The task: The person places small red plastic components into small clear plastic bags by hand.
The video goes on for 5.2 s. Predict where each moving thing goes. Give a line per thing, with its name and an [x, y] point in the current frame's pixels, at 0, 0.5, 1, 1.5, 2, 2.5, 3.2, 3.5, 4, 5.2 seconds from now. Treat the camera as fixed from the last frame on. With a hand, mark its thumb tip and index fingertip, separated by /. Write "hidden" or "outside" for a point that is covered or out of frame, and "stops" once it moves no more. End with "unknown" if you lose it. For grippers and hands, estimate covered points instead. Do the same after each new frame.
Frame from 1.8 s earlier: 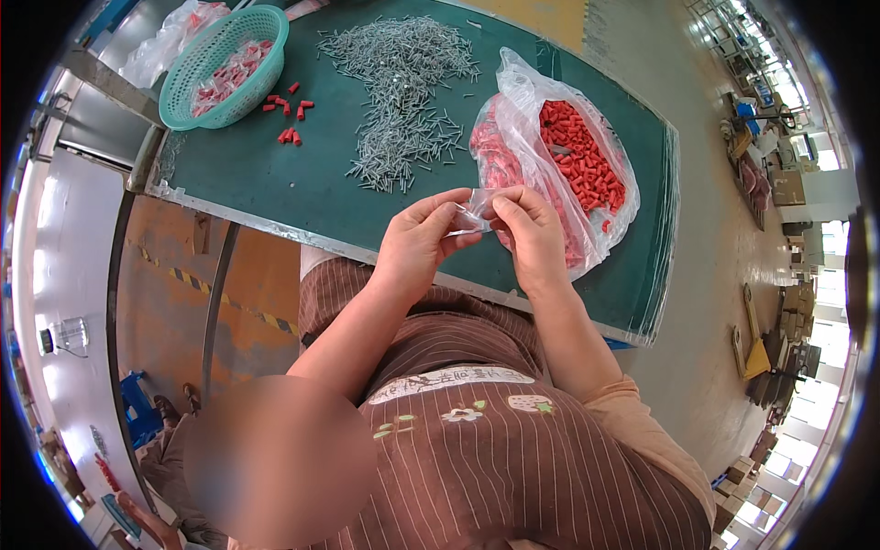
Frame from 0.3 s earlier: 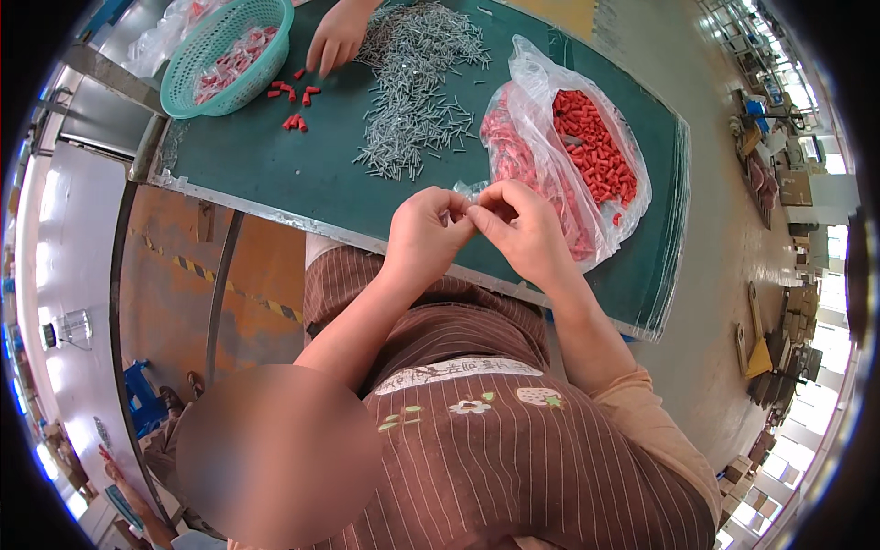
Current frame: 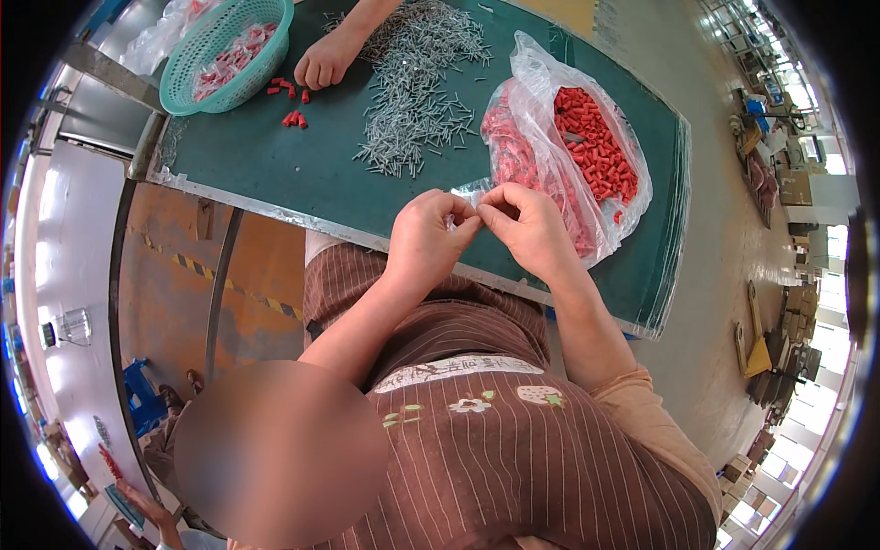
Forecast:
small clear zip bag: [469, 209] [475, 209] [468, 213] [438, 201] [419, 199] [423, 187] [443, 178] [447, 183] [438, 179] [436, 205]
few silver screws: hidden hidden hidden hidden [443, 150] [434, 148] [443, 183] [447, 184] [437, 185] hidden
left hand: [476, 221]/[465, 218] [480, 223]/[469, 222] [464, 208]/[459, 209] [429, 207]/[426, 207] [409, 206]/[405, 205] [414, 189]/[406, 193] [437, 191]/[433, 192] [438, 188]/[431, 192] [431, 186]/[431, 197] [425, 205]/[422, 212]
right hand: [485, 212]/[483, 206] [488, 213]/[484, 207] [479, 221]/[475, 218] [467, 150]/[472, 145] [454, 149]/[459, 148] [446, 154]/[447, 151] [451, 191]/[452, 177] [461, 192]/[455, 172] [536, 155]/[532, 149] [551, 172]/[556, 164]

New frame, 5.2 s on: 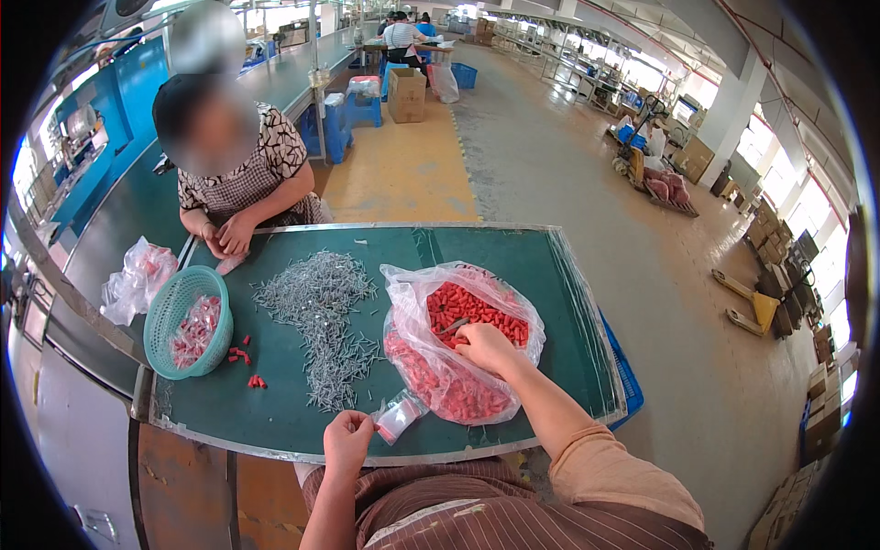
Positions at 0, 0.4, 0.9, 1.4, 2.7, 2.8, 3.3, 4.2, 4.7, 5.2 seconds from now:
small clear zip bag: [378, 417] [379, 402] [385, 398] [392, 399] [394, 400] [394, 401] [399, 405] [394, 405] [395, 392] [388, 404]
small red plastic plugs: hidden hidden [426, 372] [392, 397] [392, 400] [396, 400] [397, 404] [398, 411] hidden hidden
left hand: [370, 419]/[370, 425] [372, 406]/[370, 407] [382, 406]/[378, 409] [395, 402]/[391, 408] [392, 402]/[389, 408] [391, 403]/[388, 409] [402, 408]/[402, 410] [387, 411]/[389, 412] [386, 404]/[386, 403] [379, 406]/[377, 407]
right hand: [458, 350]/[460, 341] [478, 321]/[476, 313] [431, 369]/[422, 364] [403, 395]/[397, 392] [403, 403]/[396, 397] [406, 403]/[396, 397] [410, 407]/[407, 398] [404, 402]/[395, 386] [403, 396]/[394, 381] [397, 403]/[389, 385]

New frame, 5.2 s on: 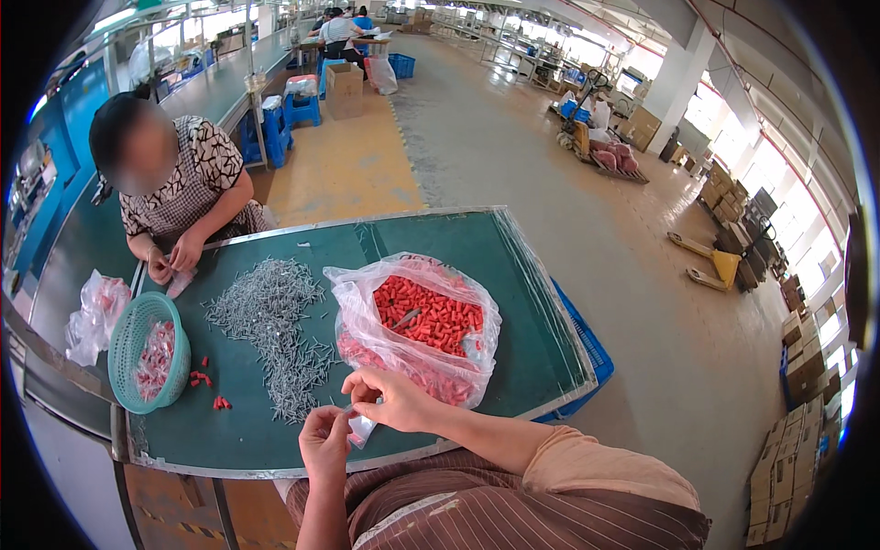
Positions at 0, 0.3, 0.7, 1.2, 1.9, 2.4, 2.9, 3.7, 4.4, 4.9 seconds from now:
small clear zip bag: [351, 411] [360, 405] [585, 281] hidden hidden hidden hidden hidden hidden hidden
small clear zip bag: hidden hidden hidden hidden [371, 402] [366, 409] [363, 400] [351, 408] [376, 403] [379, 405]
left hand: [342, 415]/[340, 416] [356, 411]/[355, 413] [342, 400]/[350, 397] [363, 404]/[366, 392] [363, 406]/[366, 413] [347, 413]/[340, 417] [358, 407]/[361, 408] [352, 417]/[356, 414] [370, 411]/[373, 412] [378, 417]/[383, 418]
right hand: [358, 409]/[347, 393] [369, 408]/[358, 393] [540, 301]/[539, 292] [374, 422]/[370, 413] [380, 405]/[383, 407] [379, 406]/[374, 390] [374, 405]/[364, 384] [365, 410]/[351, 396] [395, 401]/[375, 390] [403, 404]/[384, 393]

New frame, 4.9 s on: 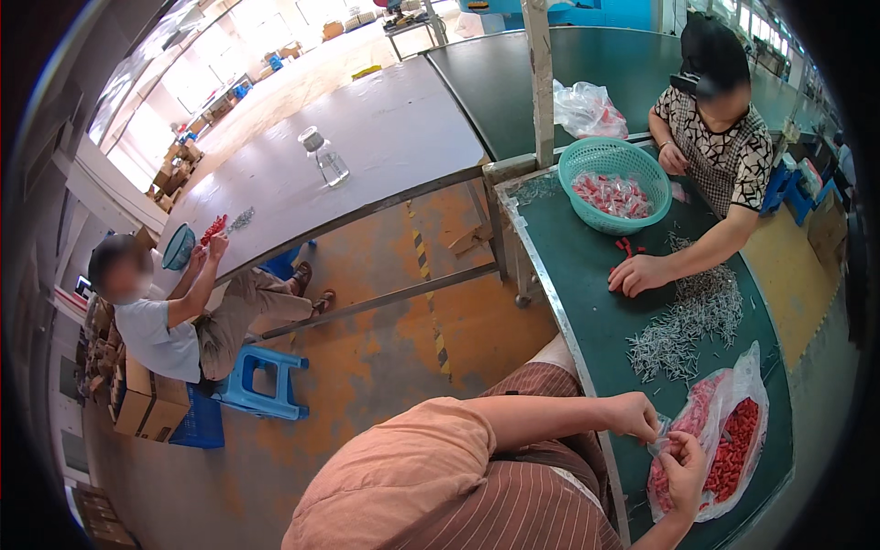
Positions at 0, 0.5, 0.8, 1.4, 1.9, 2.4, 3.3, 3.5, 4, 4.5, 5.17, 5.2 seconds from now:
small clear zip bag: [660, 437] [665, 432] [672, 418] [662, 422] [663, 422] [641, 412] [636, 394] [635, 394] [627, 390] [628, 392] [641, 398] [643, 398]
few silver screws: hidden hidden hidden hidden hidden hidden [672, 379] [672, 378] [653, 388] [658, 396] stops
left hand: [651, 440]/[647, 443] [661, 432]/[654, 434] [658, 435]/[655, 428] [651, 440]/[647, 437] [654, 428]/[651, 427] [636, 408]/[635, 407] [630, 389]/[627, 390] [628, 390]/[625, 390] [623, 385]/[619, 385] [623, 387]/[619, 387] [636, 393]/[631, 392] [639, 394]/[634, 393]
right hand: [663, 459]/[671, 438] [677, 443]/[687, 427] [666, 432]/[666, 438] [657, 441]/[657, 437] [657, 438]/[657, 438] [644, 419]/[644, 419] [675, 380]/[672, 380] [678, 380]/[674, 379] [654, 398]/[655, 393] [658, 402]/[663, 396] stops

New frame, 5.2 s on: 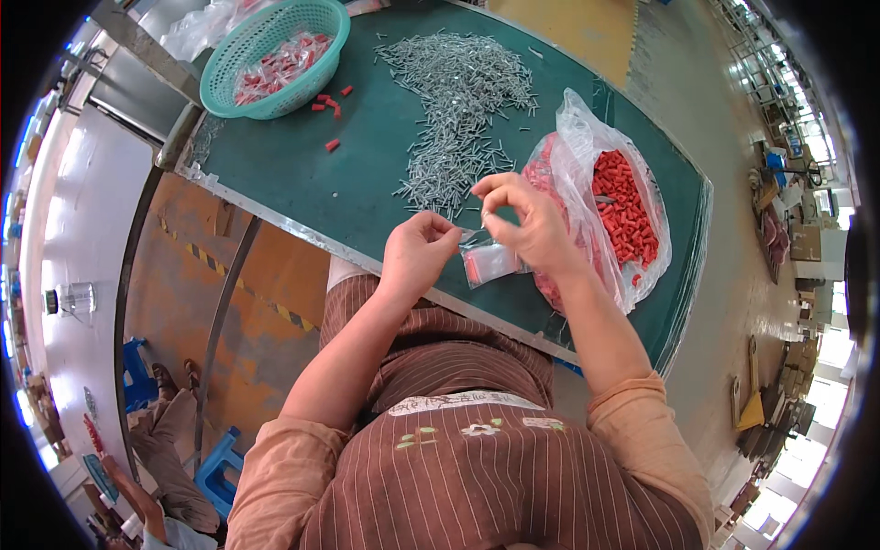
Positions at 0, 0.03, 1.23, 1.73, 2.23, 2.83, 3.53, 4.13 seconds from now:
small clear zip bag: [469, 235] [470, 234] [499, 229] [479, 245] [464, 251] [508, 238] [508, 242] [502, 245]
few silver screws: [478, 230] [477, 229] [497, 231] hidden hidden hidden hidden hidden
small red plastic plugs: hidden hidden hidden hidden hidden [519, 237] [513, 241] [501, 245]
left hand: [456, 235]/[451, 237] [460, 234]/[455, 236] [486, 228]/[482, 237] [477, 240]/[471, 248] [460, 243]/[457, 248] [506, 239]/[500, 241] [506, 242]/[501, 245] [499, 244]/[496, 246]
right hand: [488, 223]/[489, 217] [486, 226]/[488, 220] [596, 215]/[594, 208] [567, 194]/[570, 184] [578, 195]/[577, 188] [530, 247]/[526, 237] [529, 247]/[520, 240] [579, 239]/[576, 219]

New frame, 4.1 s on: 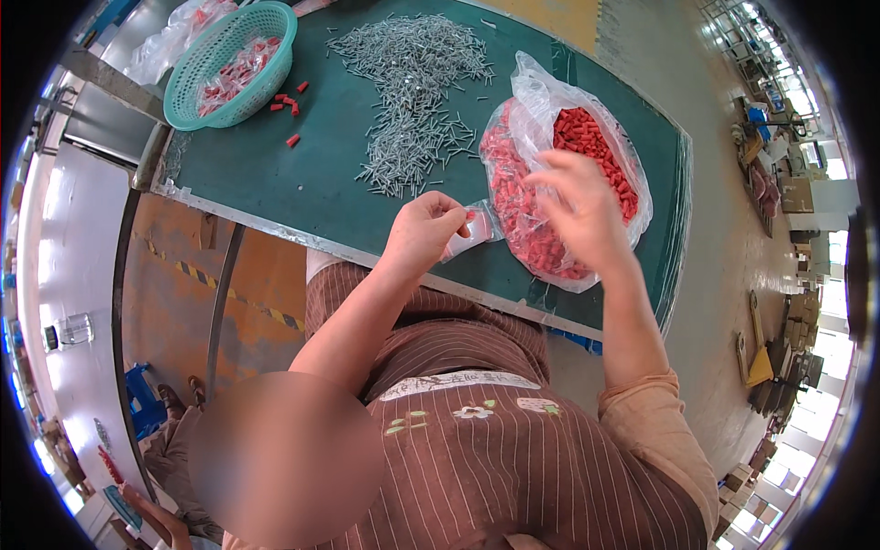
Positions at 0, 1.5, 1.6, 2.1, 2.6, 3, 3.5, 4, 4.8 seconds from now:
small clear zip bag: [469, 217] [481, 218] [486, 210] [478, 224] [487, 218] [664, 240] hidden hidden hidden
small red plastic plugs: [467, 217] [481, 223] [484, 215] [477, 227] [595, 236] [662, 244] hidden hidden hidden
left hand: [466, 216]/[463, 219] [481, 216]/[479, 216] [482, 212]/[481, 211] [468, 223]/[466, 224] [484, 225]/[480, 224] [480, 221]/[483, 223] [501, 221]/[496, 203] [486, 230]/[486, 234] [486, 226]/[485, 229]
right hand: [546, 200]/[539, 181] [503, 220]/[503, 201] [506, 216]/[504, 196] [492, 230]/[492, 211] [496, 230]/[498, 212] [676, 239]/[677, 237] [512, 260]/[517, 239] [503, 228]/[503, 228] [507, 221]/[506, 221]

